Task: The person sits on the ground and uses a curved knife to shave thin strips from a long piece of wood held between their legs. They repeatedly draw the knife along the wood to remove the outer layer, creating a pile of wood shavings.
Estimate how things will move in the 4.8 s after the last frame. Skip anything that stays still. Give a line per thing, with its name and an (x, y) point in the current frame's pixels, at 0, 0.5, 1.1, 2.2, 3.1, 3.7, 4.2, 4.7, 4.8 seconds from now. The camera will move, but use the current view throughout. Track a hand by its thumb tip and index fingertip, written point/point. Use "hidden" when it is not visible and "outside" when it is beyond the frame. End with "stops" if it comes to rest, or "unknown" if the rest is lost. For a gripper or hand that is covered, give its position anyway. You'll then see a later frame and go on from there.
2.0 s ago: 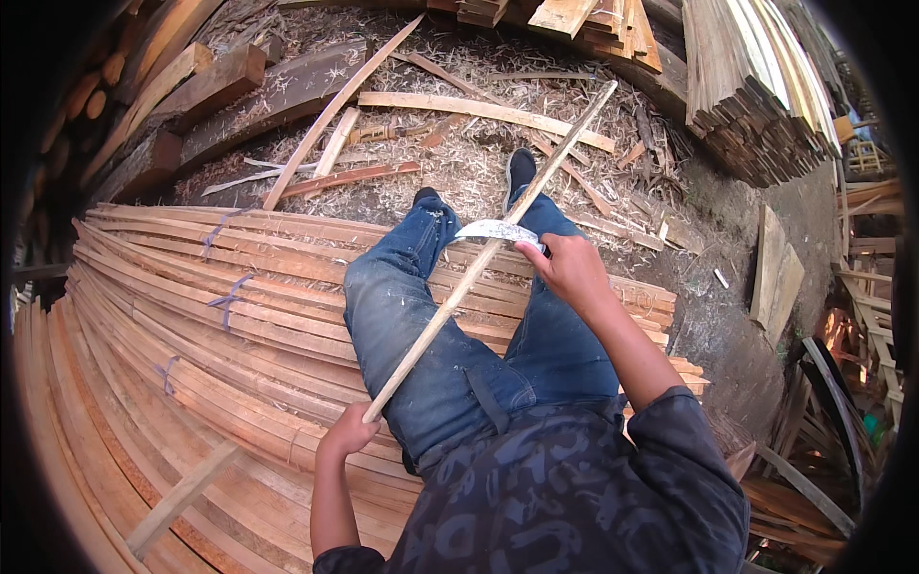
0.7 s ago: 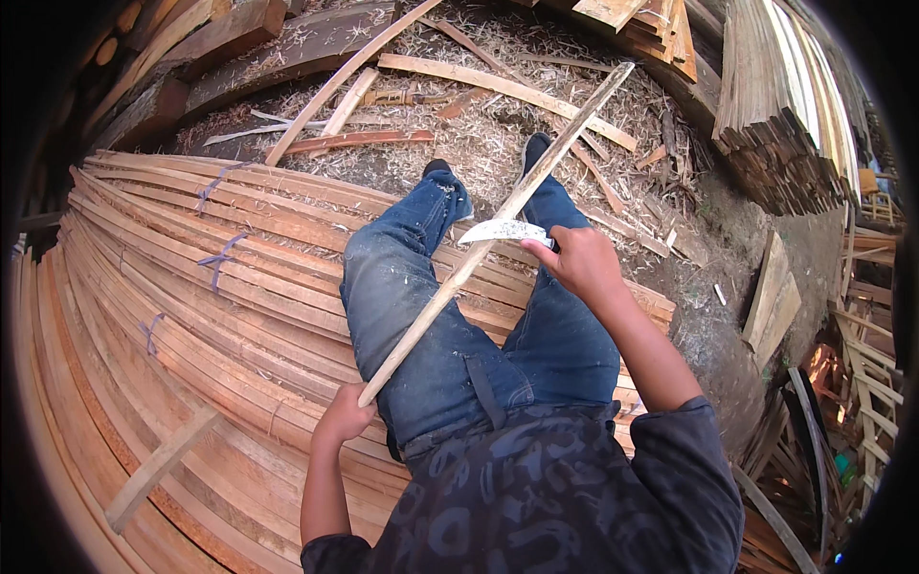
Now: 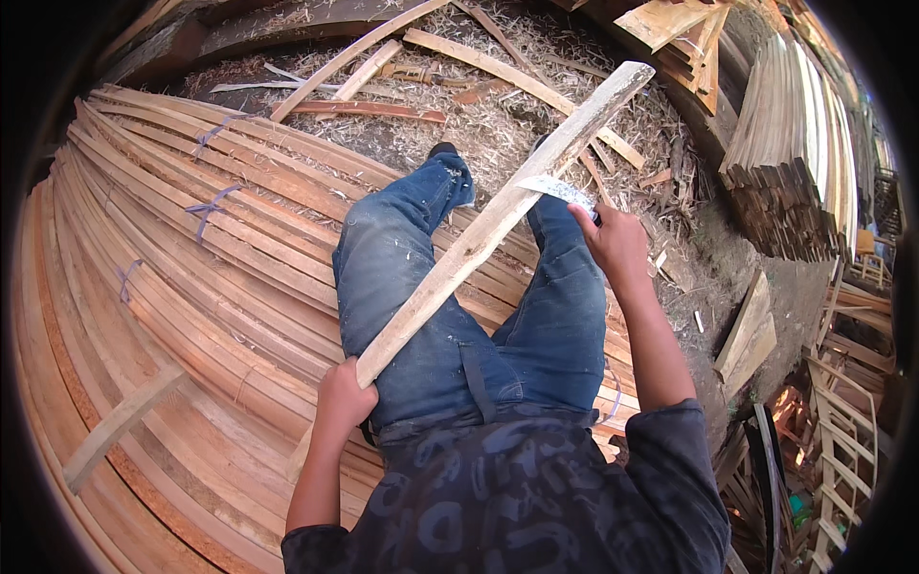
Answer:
long pale wooden slat: (491, 227) (467, 222) (460, 245) (463, 228) (453, 228) (426, 253) (424, 243) (445, 253) (435, 260)
curved knife with dark handle: (563, 191) (549, 187) (508, 227) (540, 165) (497, 187) (463, 230) (470, 202) (496, 233) (458, 235)
right hand: (564, 212)/(596, 230) (557, 207)/(591, 223) (513, 241)/(553, 247) (558, 190)/(568, 198) (519, 207)/(527, 209) (491, 233)/(500, 237) (502, 212)/(509, 206) (517, 246)/(524, 244) (492, 245)/(498, 244)

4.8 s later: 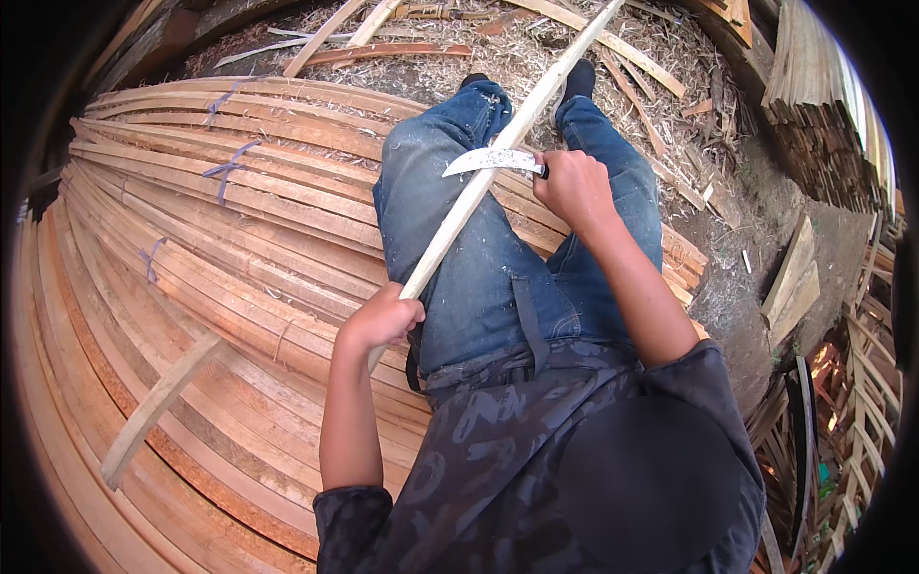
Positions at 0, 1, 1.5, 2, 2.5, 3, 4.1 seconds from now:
long pale wooden slat: (480, 185) (483, 181) (456, 222) (452, 222) (472, 205) stops
curved knife with dark handle: (503, 158) (489, 212) (478, 201) (547, 116) (513, 201) (510, 227) (592, 139)
left hand: (418, 311)/(415, 314) (432, 304)/(421, 306) (424, 310)/(421, 309) (428, 309)/(422, 303) (438, 307)/(429, 314) (443, 303)/(431, 308) (444, 301)/(429, 302)
right hand: (540, 166)/(546, 166) (522, 254)/(528, 233) (508, 230)/(535, 232) (569, 151)/(602, 161) (541, 219)/(573, 216) (541, 245)/(572, 245) (610, 174)/(638, 185)

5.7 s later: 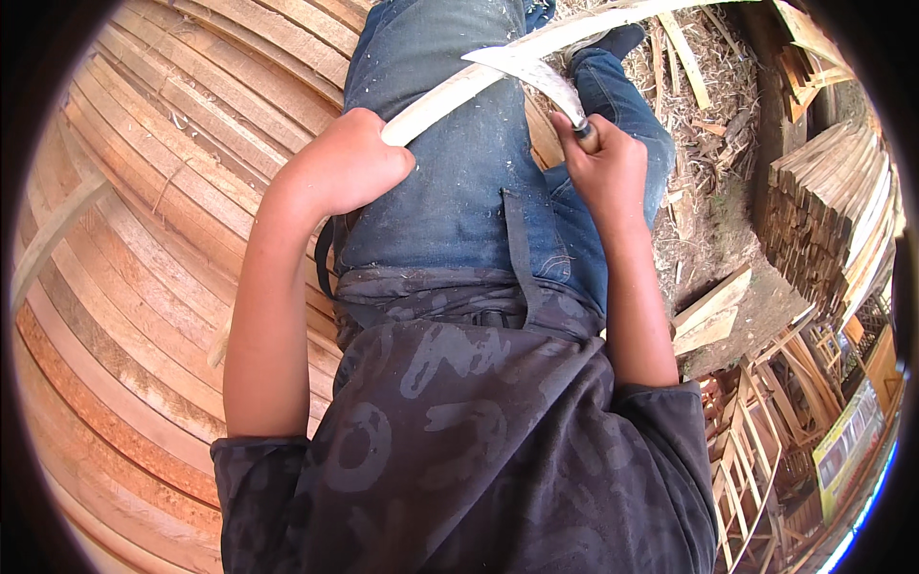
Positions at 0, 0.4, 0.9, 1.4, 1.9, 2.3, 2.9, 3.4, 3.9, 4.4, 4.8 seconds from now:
long pale wooden slat: (474, 79) (466, 61) (463, 68) (473, 64) (479, 65) (481, 68) (485, 58) (475, 58) (494, 70) (470, 68) (472, 81)
curved knife with dark handle: (543, 77) (571, 26) (534, 52) (590, 48) (628, 22) (553, 57) (692, 71) (578, 27) (670, 108) (648, 50) (555, 78)
left hand: (395, 158)/(377, 169) (396, 151)/(381, 165) (386, 157)/(373, 163) (392, 153)/(377, 158) (400, 148)/(389, 164) (411, 158)/(390, 162) (416, 151)/(395, 158) (414, 146)/(392, 156) (415, 156)/(390, 159) (405, 150)/(386, 158) (407, 154)/(388, 160)
right hand: (555, 119)/(583, 145) (606, 71)/(613, 73) (569, 80)/(582, 90) (619, 91)/(625, 102) (642, 68)/(646, 77) (595, 100)/(604, 104) (690, 123)/(693, 141) (613, 64)/(621, 71) (651, 140)/(660, 171) (658, 101)/(661, 113) (595, 112)/(603, 124)

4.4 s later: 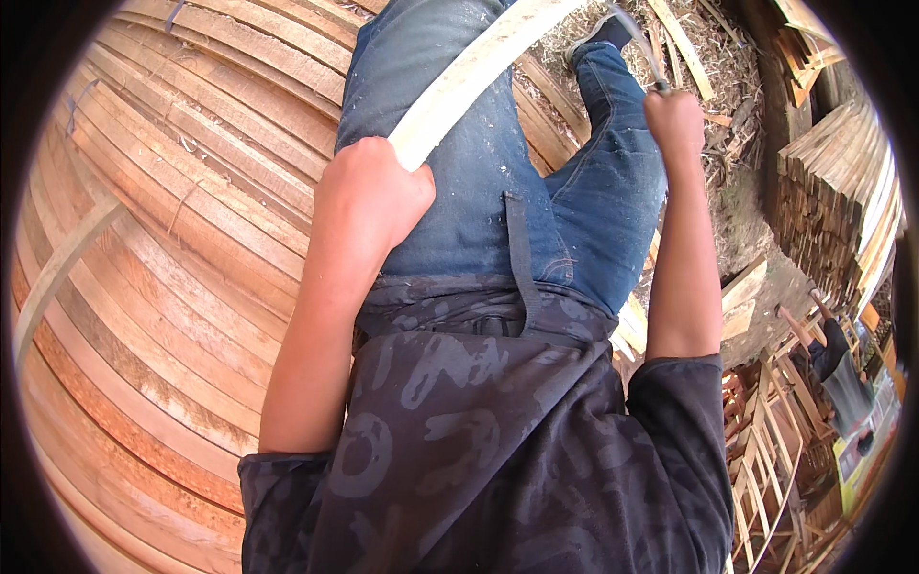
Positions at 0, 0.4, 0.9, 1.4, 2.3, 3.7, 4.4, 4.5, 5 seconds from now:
long pale wooden slat: (462, 80) (465, 93) (465, 85) (477, 86) (466, 91) (462, 92) (461, 79) (464, 76) (478, 63)
curved knife with dark handle: (643, 46) (550, 82) (563, 55) (662, 43) (529, 71) (512, 73) (520, 66) (571, 49) (559, 43)
left hand: (406, 165)/(389, 173) (408, 169)/(391, 175) (416, 160)/(395, 166) (416, 163)/(393, 167) (418, 160)/(397, 159) (420, 157)/(404, 157) (410, 155)/(393, 155) stops
right hand: (657, 97)/(661, 109) (593, 114)/(602, 125) (594, 97)/(601, 107) (665, 93)/(669, 104) (595, 113)/(606, 120) (594, 105)/(604, 113) (596, 97)/(607, 109) (601, 96)/(613, 105) (604, 93)/(609, 100)

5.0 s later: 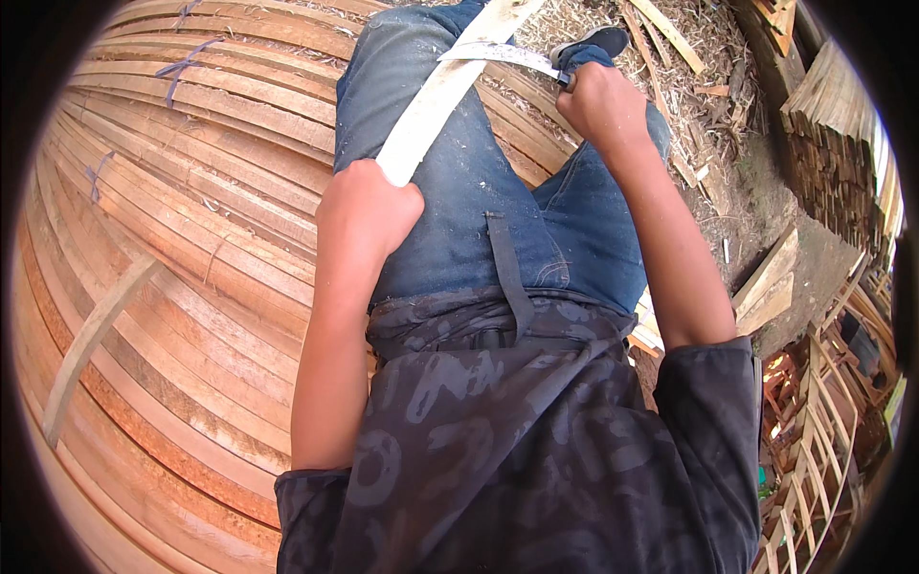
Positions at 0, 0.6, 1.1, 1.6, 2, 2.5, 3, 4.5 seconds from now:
long pale wooden slat: (439, 96) (431, 103) (454, 84) (436, 92) (417, 99) (477, 52) (482, 1) outside
curved knife with dark handle: (514, 55) (513, 55) (528, 60) (491, 74) (445, 81) (512, 99) (550, 80) (551, 14)
left hand: (400, 193)/(383, 195) (394, 197)/(381, 200) (395, 192)/(380, 194) (394, 195)/(381, 197) (387, 194)/(372, 197) (387, 189)/(374, 191) (361, 178)/(347, 193) (372, 196)/(366, 209)
right hand: (570, 92)/(578, 97) (576, 89)/(583, 93) (572, 90)/(581, 99) (560, 96)/(568, 103) (513, 106)/(520, 107) (538, 129)/(546, 140) (543, 116)/(554, 117) (567, 58)/(587, 72)

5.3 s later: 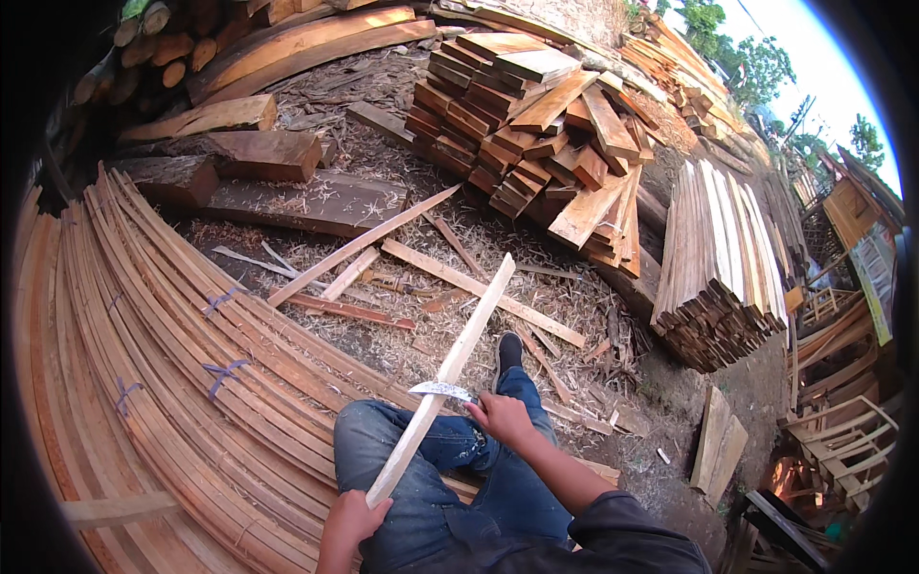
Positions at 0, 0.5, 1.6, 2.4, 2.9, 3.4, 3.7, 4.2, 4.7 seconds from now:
long pale wooden slat: (444, 382) (435, 379) (427, 396) (419, 418) (419, 418) (426, 409) (426, 414) (430, 420) (437, 418)
curved knife with dark handle: (449, 390) (443, 401) (410, 469) (447, 394) (445, 404) (437, 415) (442, 394) (433, 433) (481, 360)
left hand: (385, 502)/(368, 510) (381, 502)/(364, 508) (387, 533)/(371, 534) (397, 515)/(385, 531) stops
right hand: (463, 408)/(483, 410) (463, 416)/(480, 418) (427, 477)/(449, 475) (455, 404)/(488, 407) (449, 419)/(478, 416) (444, 425)/(474, 419) (449, 412)/(479, 411) (459, 430)/(464, 422) (481, 394)/(491, 400)

